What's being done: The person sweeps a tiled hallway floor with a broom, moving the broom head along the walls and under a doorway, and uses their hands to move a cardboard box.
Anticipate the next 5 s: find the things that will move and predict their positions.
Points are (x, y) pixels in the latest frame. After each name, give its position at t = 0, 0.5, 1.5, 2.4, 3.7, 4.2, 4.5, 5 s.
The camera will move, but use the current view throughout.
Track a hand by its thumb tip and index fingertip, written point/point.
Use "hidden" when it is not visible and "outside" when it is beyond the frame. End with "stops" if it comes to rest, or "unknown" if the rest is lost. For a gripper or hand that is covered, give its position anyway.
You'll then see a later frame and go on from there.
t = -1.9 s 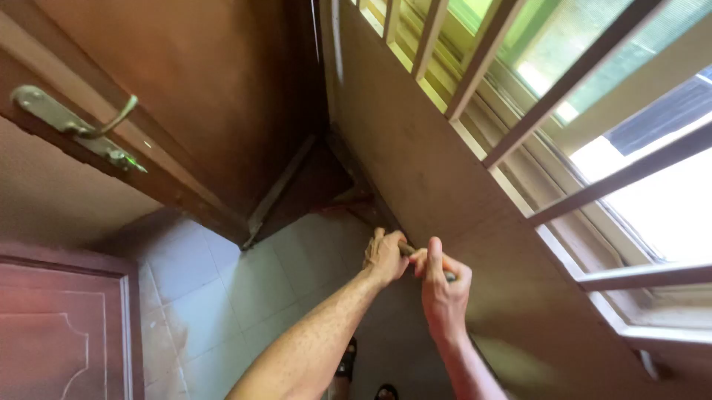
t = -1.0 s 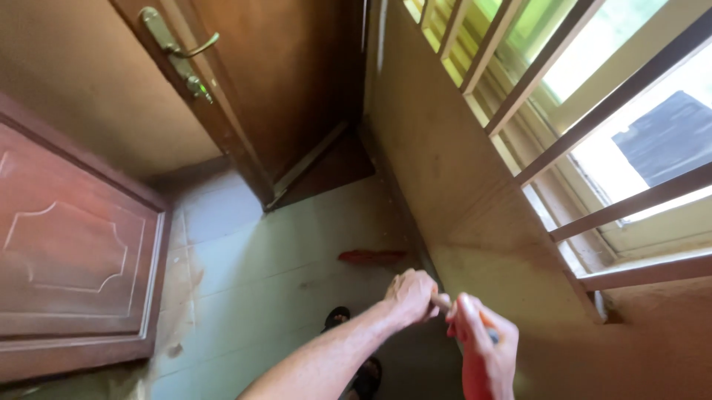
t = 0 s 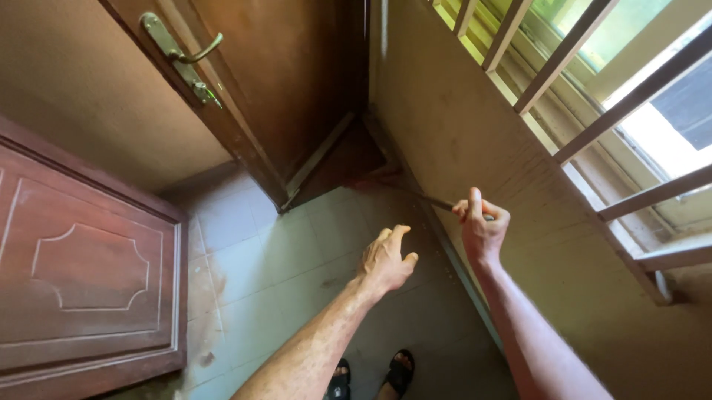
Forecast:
red broom with wooden handle: (421, 197) (386, 272) (369, 287) (391, 269) (308, 233) (268, 158) (237, 145) (242, 131)
brown wooden door with lever handle and keys: (278, 78) (278, 78) (278, 78) (278, 78) (278, 78) (264, 50) (261, 37) (266, 31)
left hand: (414, 256)/(403, 227) (395, 317)/(401, 285) (405, 326)/(407, 311) (345, 298)/(356, 305) (312, 233)/(310, 209) (202, 92)/(146, 72) (184, 70)/(134, 43) (175, 65)/(134, 41)
right hand: (475, 188)/(461, 217) (455, 328)/(428, 343) (363, 315)/(369, 323) (331, 292)/(340, 307) (334, 227)/(334, 259) (284, 137)/(296, 161) (228, 101)/(251, 123) (231, 86)/(253, 109)

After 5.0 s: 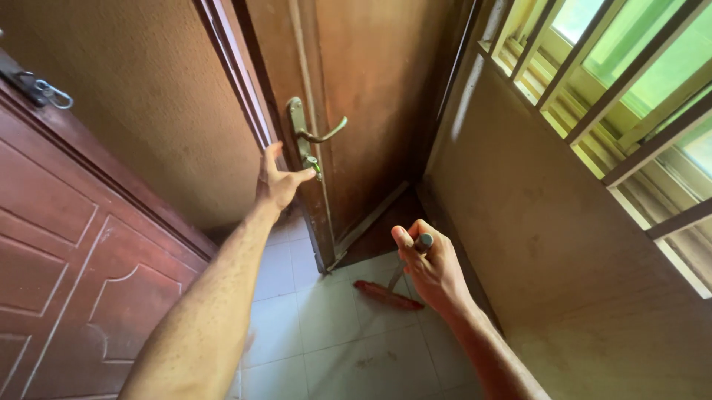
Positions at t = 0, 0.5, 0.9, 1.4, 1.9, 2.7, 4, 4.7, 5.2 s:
red broom with wooden handle: (396, 278) (408, 274) (454, 304) (543, 361) (577, 356) (603, 344) (650, 368) outside outside
brown wooden door with lever handle and keys: (362, 122) (377, 116) (419, 127) (494, 130) (536, 130) (558, 141) (562, 147) (475, 198) (475, 198)
left hand: (312, 174)/(278, 144) (342, 198)/(314, 160) (404, 239)/(384, 196) (493, 270)/(478, 221) (552, 279)/(533, 209) (613, 295)/(592, 214) (637, 295)/(616, 216) outside outside
right hand: (395, 229)/(408, 253) (415, 211)/(423, 233) (474, 223)/(479, 242) (549, 242)/(556, 264) (593, 242)/(599, 260) (636, 240)/(635, 257) outside/(708, 312) outside outside

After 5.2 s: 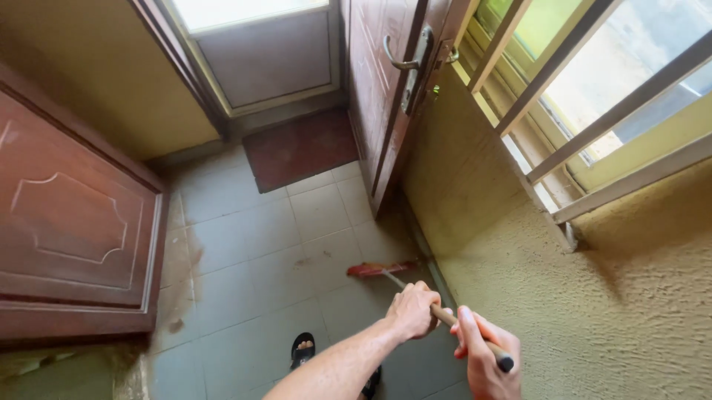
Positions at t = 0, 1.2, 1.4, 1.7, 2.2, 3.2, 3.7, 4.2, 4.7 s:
red broom with wooden handle: (395, 280) (264, 222) (265, 241) (268, 241) (245, 192) (204, 305) (73, 259) (47, 284) (35, 365)
left hand: (448, 314)/(433, 314) (297, 269)/(280, 239) (307, 274)/(293, 244) (310, 278)/(293, 241) (260, 275)/(249, 241) (257, 355)/(263, 316) (152, 280)/(144, 253) (136, 296)/(131, 289) (130, 353)/(129, 363)
right hand: (463, 308)/(453, 329) (296, 236)/(294, 255) (301, 266)/(299, 292) (319, 234)/(313, 265) (276, 196)/(271, 214) (215, 365)/(214, 392) (96, 273)/(96, 295) (63, 312)/(71, 333) (52, 377)/outside

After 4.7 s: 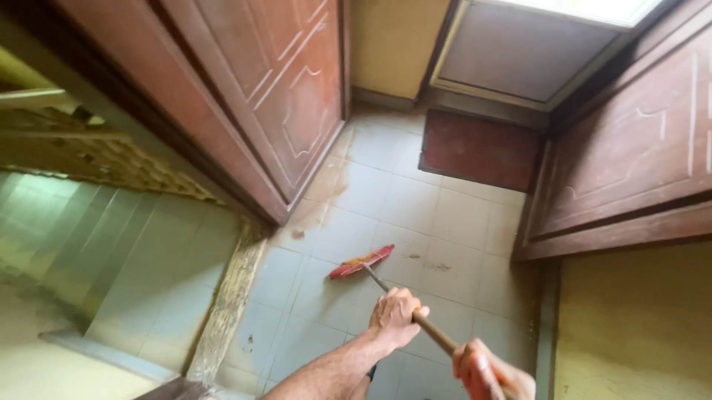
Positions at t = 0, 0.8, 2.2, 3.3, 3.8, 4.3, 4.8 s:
red broom with wooden handle: (380, 283) (296, 338) (501, 316) outside (583, 384) (559, 331) outside
left hand: (423, 312)/(414, 317) (357, 329)/(352, 336) (559, 331)/(539, 325) outside outside (545, 397)/(551, 389) outside
right hand: (480, 351)/(469, 382) (383, 362)/(388, 392) (635, 361)/(626, 396) outside outside outside outside

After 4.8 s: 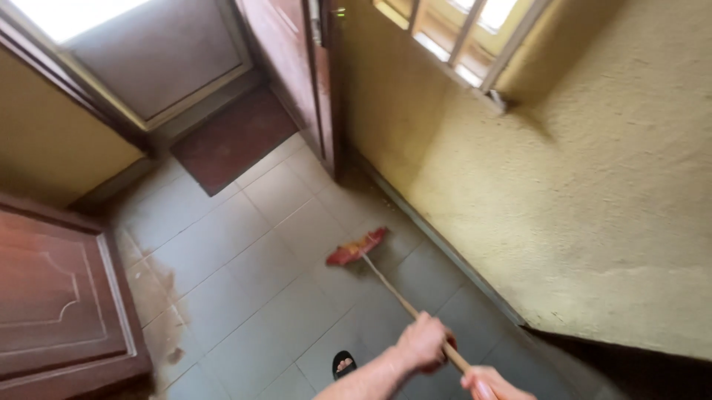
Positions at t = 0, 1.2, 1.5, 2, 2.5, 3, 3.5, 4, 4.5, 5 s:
red broom with wooden handle: (392, 289) (385, 175) (399, 171) (463, 267) (509, 351) (564, 357) (575, 398) outside outside outside
left hand: (440, 357)/(451, 352) (430, 189)/(427, 188) (436, 197)/(435, 195) (503, 336)/(513, 326) outside outside outside outside outside outside
right hand: (475, 368)/(468, 374) (471, 178)/(459, 202) (482, 181)/(463, 213) (571, 349)/(550, 374) outside outside outside outside outside outside

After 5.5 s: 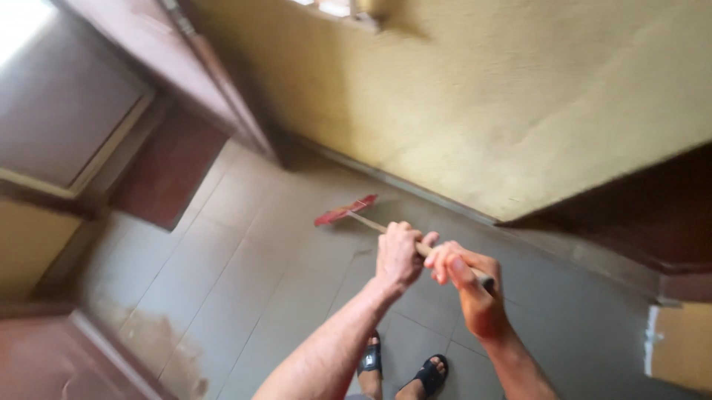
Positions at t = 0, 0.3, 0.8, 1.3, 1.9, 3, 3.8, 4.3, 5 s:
red broom with wooden handle: (369, 223) (266, 236) (251, 254) (371, 264) (429, 301) outside outside outside outside
left hand: (435, 238)/(422, 248) (335, 232)/(327, 246) (314, 242)/(309, 257) (430, 241)/(426, 255) (459, 237)/(461, 258) outside outside outside outside
right hand: (455, 256)/(446, 283) (332, 254)/(331, 273) (306, 257)/(320, 272) (458, 246)/(463, 263) (530, 246)/(541, 265) outside outside outside outside

